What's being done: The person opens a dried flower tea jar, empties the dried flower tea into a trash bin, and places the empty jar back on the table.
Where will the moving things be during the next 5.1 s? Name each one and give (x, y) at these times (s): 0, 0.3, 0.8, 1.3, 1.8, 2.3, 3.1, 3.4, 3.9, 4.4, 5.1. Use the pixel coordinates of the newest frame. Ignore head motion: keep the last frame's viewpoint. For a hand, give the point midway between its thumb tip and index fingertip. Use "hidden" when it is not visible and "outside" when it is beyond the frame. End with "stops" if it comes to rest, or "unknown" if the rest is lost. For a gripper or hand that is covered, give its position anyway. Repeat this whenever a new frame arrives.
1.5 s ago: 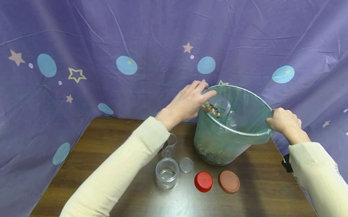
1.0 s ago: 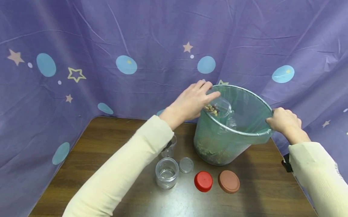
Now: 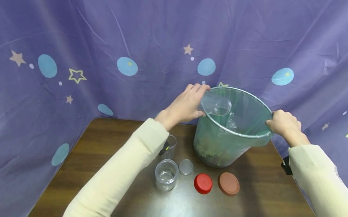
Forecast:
clear plastic tea jar: (214, 103) (214, 103) (216, 103) (216, 103) (222, 103) (221, 103) (218, 108) (215, 107) (212, 107) (211, 108) (214, 107)
left hand: (203, 102) (205, 102) (210, 97) (218, 97) (225, 103) (225, 103) (216, 102) (210, 106) (204, 107) (205, 107) (211, 106)

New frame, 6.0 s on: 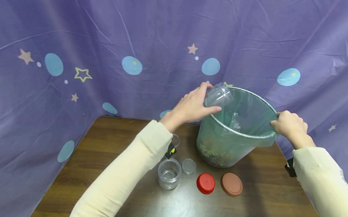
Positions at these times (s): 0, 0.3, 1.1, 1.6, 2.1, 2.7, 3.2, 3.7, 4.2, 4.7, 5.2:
clear plastic tea jar: (216, 98) (213, 95) (195, 95) (188, 97) (179, 101) (168, 109) (162, 117) (155, 125) (153, 132) (151, 138) (151, 143)
left hand: (212, 97) (209, 95) (194, 94) (183, 96) (175, 100) (164, 105) (157, 112) (151, 119) (149, 126) (147, 132) (147, 136)

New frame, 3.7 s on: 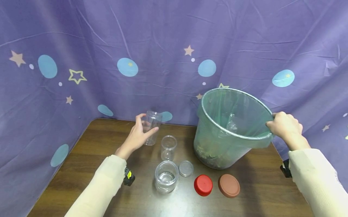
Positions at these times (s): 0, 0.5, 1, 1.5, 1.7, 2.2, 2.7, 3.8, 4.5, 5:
clear plastic tea jar: (152, 127) (149, 134) (147, 140) (148, 145) (148, 145) (147, 146) (148, 149) (145, 153) (144, 155) (145, 156)
left hand: (148, 121) (145, 128) (143, 134) (143, 138) (143, 139) (143, 141) (147, 147) (144, 150) (145, 154) (144, 155)

